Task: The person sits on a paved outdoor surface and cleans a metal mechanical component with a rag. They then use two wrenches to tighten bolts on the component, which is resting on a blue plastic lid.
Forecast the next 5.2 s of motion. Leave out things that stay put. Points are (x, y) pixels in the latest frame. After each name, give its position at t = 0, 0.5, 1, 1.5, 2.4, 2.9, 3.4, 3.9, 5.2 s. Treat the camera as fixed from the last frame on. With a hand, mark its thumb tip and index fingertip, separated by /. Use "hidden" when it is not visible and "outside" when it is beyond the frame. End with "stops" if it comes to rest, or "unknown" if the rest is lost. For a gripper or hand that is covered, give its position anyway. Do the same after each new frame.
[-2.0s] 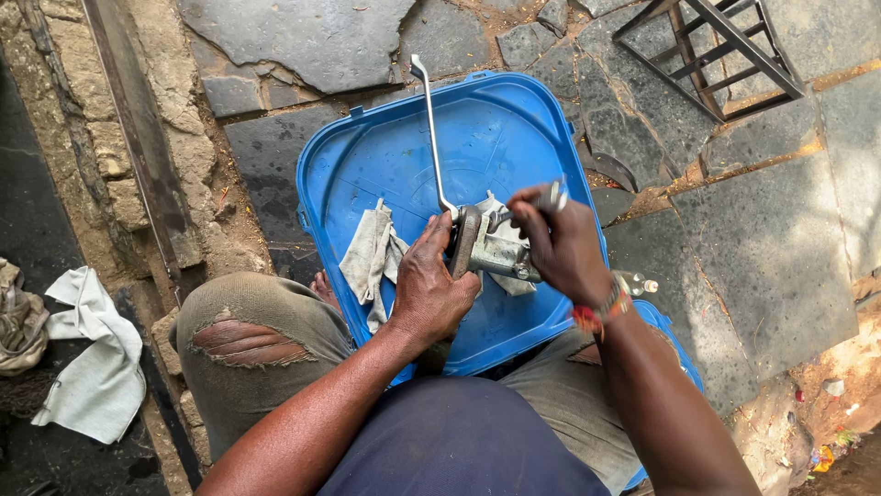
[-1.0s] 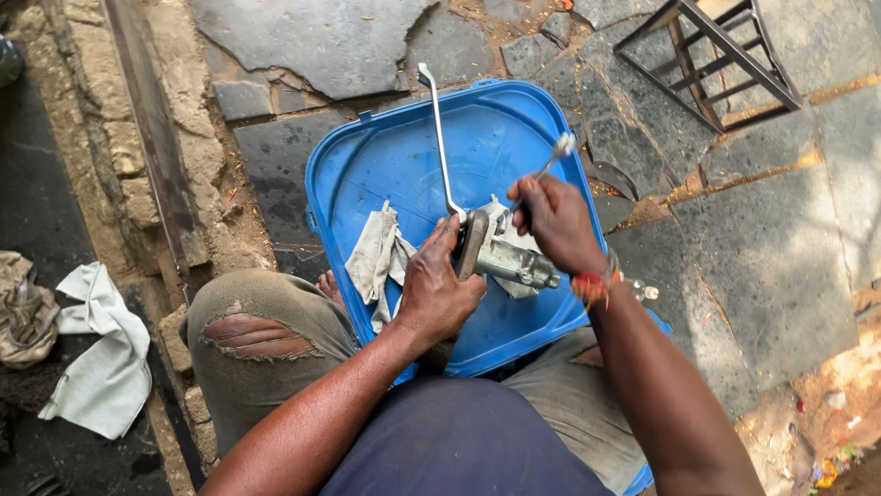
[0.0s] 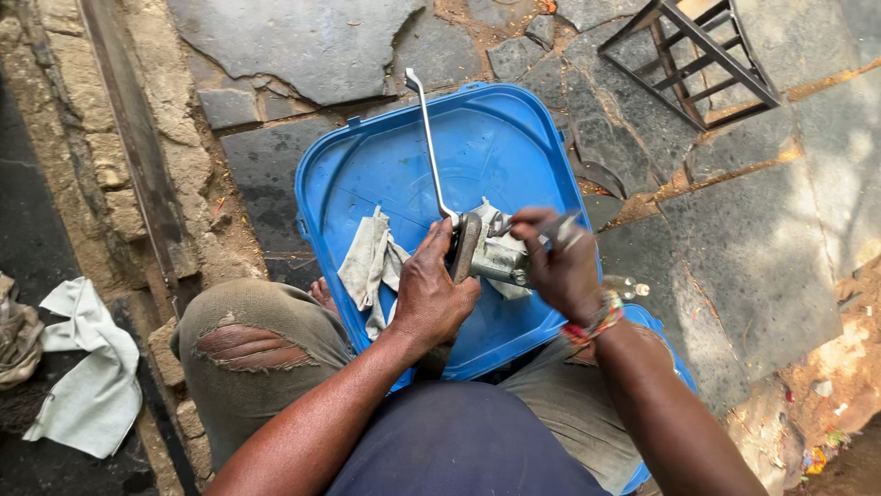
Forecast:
open-ended wrench: (537, 229) (579, 186) (529, 190) (522, 245) (540, 176) (527, 237) (566, 203) (545, 181) (524, 188)
right hand: (518, 228)/(518, 225) (560, 179)/(547, 186) (506, 196)/(502, 204) (504, 239)/(506, 235) (533, 173)/(521, 186) (502, 234)/(506, 228) (538, 208)/(536, 208) (529, 182)/(522, 192) (514, 185)/(507, 197)

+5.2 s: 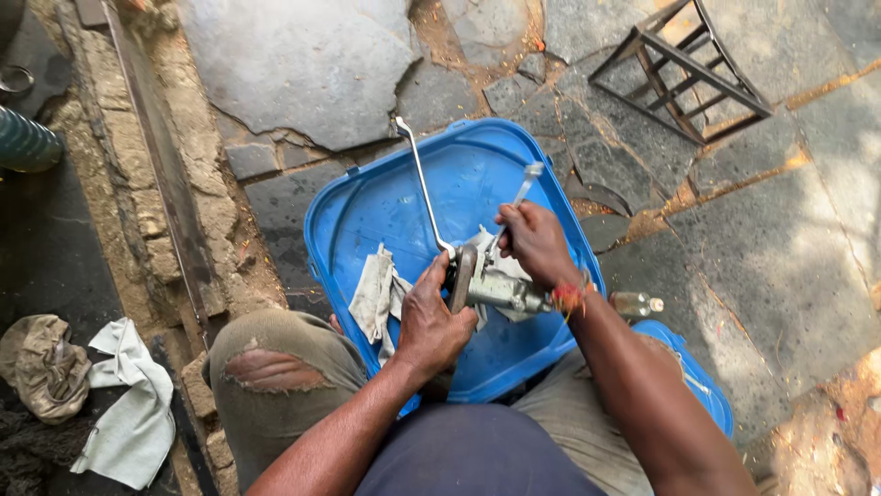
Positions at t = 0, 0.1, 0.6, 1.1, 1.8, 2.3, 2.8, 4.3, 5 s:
long offset ring spanner: (423, 185) (423, 183) (421, 185) (423, 184) (424, 189) (421, 184) (422, 185) (478, 179) (470, 181)
open-ended wrench: (513, 209) (531, 207) (505, 207) (513, 219) (516, 233) (526, 212) (520, 224) (483, 182) (541, 227)
right hand: (503, 207)/(498, 219) (515, 212)/(511, 221) (496, 206)/(493, 222) (499, 229)/(501, 235) (497, 237)/(505, 238) (511, 218)/(513, 223) (505, 228)/(505, 237) (462, 196)/(466, 201) (537, 208)/(532, 220)

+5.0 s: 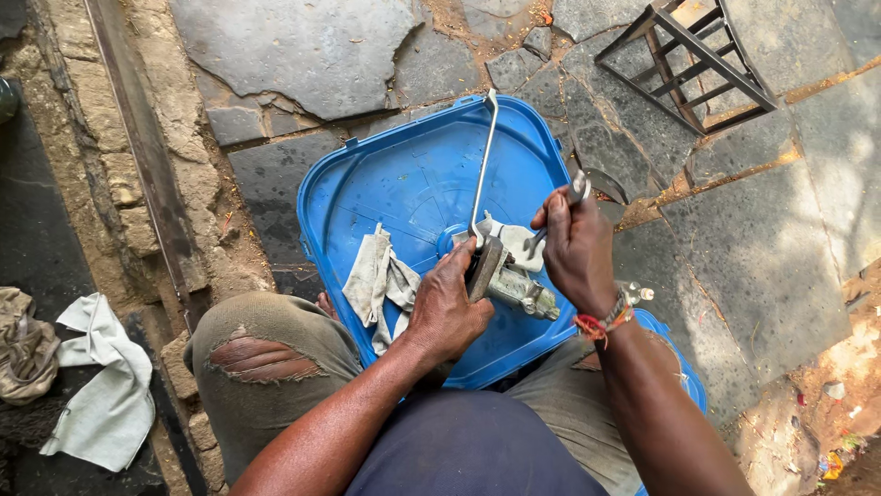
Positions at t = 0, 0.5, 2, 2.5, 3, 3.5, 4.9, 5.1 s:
open-ended wrench: (556, 216) (538, 237) (543, 224) (593, 189) (547, 245) (539, 236) (531, 269) (529, 266)
left hand: (482, 300)/(467, 235) (482, 300)/(467, 233) (479, 305)/(468, 239) (481, 302)/(467, 238) (479, 304)/(467, 236) (481, 298)/(468, 232) (479, 302)/(466, 233) (489, 274)/(468, 231)
right hand: (554, 196)/(547, 208) (538, 224)/(535, 231) (554, 197)/(541, 216) (613, 166)/(585, 194) (543, 223)/(535, 240) (542, 182)/(541, 221) (536, 258)/(526, 275) (533, 253)/(522, 277)

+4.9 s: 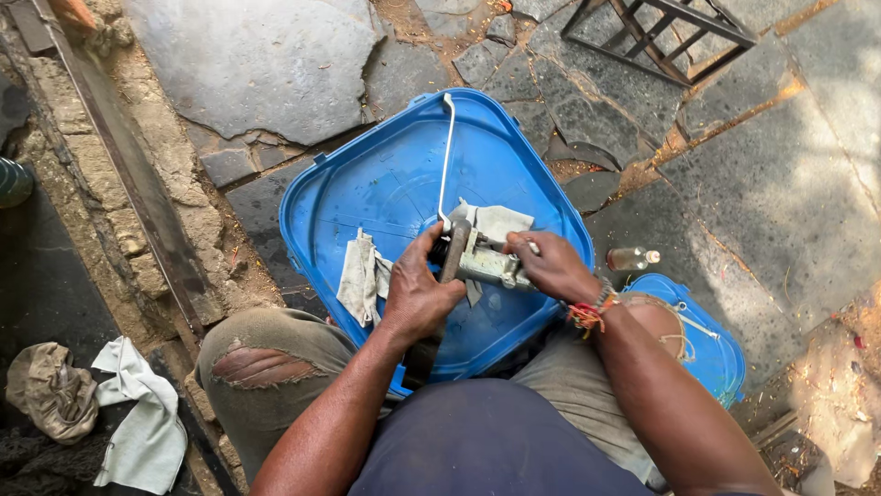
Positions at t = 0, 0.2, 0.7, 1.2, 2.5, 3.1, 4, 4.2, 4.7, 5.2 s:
long offset ring spanner: (447, 158) (448, 157) (453, 155) (446, 148) (379, 244) (384, 268) (415, 246) (414, 246) (411, 243) (397, 233)
open-ended wrench: (509, 247) (508, 244) (505, 246) (504, 246) (501, 248) (504, 238) (501, 233) (503, 233) (575, 222) (567, 323)
left hand: (456, 285)/(435, 223) (459, 257)/(437, 221) (459, 192)/(453, 185) (465, 178)/(455, 194) (412, 259)/(413, 263) (418, 265)/(420, 273) (463, 301)/(422, 255) (455, 303)/(425, 257) (449, 296)/(423, 255) (442, 292)/(417, 250)
right hand: (510, 235)/(508, 254) (507, 231)/(506, 256) (496, 240)/(509, 261) (493, 240)/(500, 254) (488, 243)/(498, 255) (490, 235)/(500, 240) (486, 230)/(498, 240) (485, 229)/(501, 242) (591, 172)/(582, 198) (563, 324)/(546, 299)

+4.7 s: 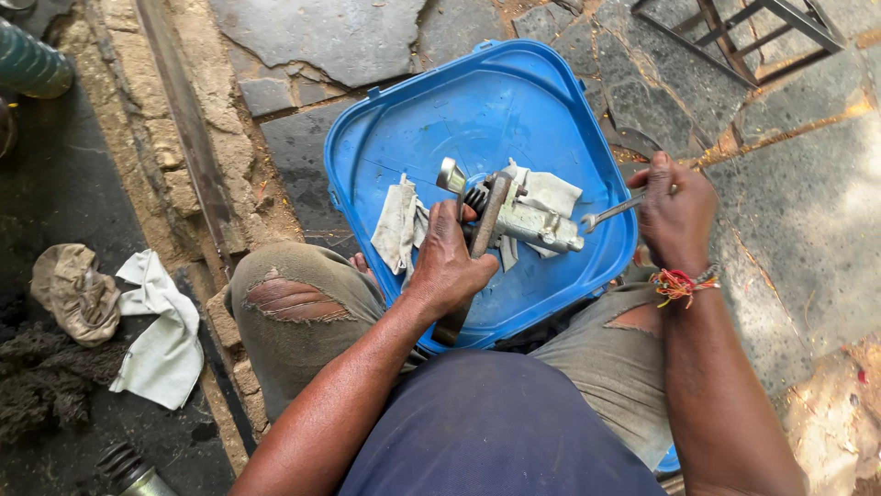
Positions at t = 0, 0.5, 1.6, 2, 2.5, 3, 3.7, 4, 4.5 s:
long offset ring spanner: (458, 198) (445, 186) (444, 178) (443, 179) (441, 177) (441, 178) (448, 178) (452, 181) (456, 188)
open-ended wrench: (626, 205) (605, 302) (509, 294) (502, 302) (508, 268) (520, 294) (499, 279) (496, 273) (494, 272)
right hand: (655, 154)/(637, 181) (603, 302)/(586, 276) (506, 289)/(488, 290) (502, 297)/(490, 297) (510, 301)/(500, 295) (518, 311)/(536, 252) (497, 291)/(504, 247) (492, 287)/(501, 245) (488, 283)/(497, 245)

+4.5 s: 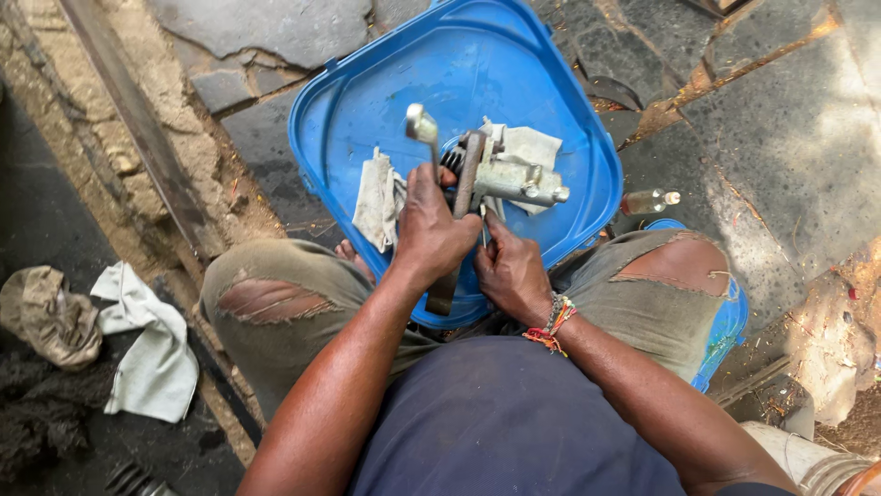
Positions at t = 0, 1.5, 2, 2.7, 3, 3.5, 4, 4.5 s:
metal cylinder assembly with flange bracket: (485, 179) (465, 199) (458, 201) (463, 198) (466, 201) (465, 201) (464, 192) (472, 187)
long offset ring spanner: (434, 152) (368, 165) (366, 158) (368, 164) (365, 158) (365, 160) (362, 160) (356, 152)
open-ended wrench: (485, 234) (498, 234) (489, 232) (487, 240) (517, 255) (504, 219) (515, 219) (516, 213)
left hand: (469, 217)/(442, 177) (449, 216)/(428, 200) (450, 219)/(430, 193) (453, 218)/(436, 198) (449, 216)/(436, 194) (442, 190)/(433, 187) (439, 185)/(430, 184) (448, 191)/(446, 168)
right hand: (480, 247)/(484, 206) (492, 247)/(492, 268) (483, 239)/(495, 253) (475, 237)/(471, 247) (520, 218)/(505, 236) (480, 261)/(501, 234) (499, 243)/(503, 228) (497, 235)/(495, 225)

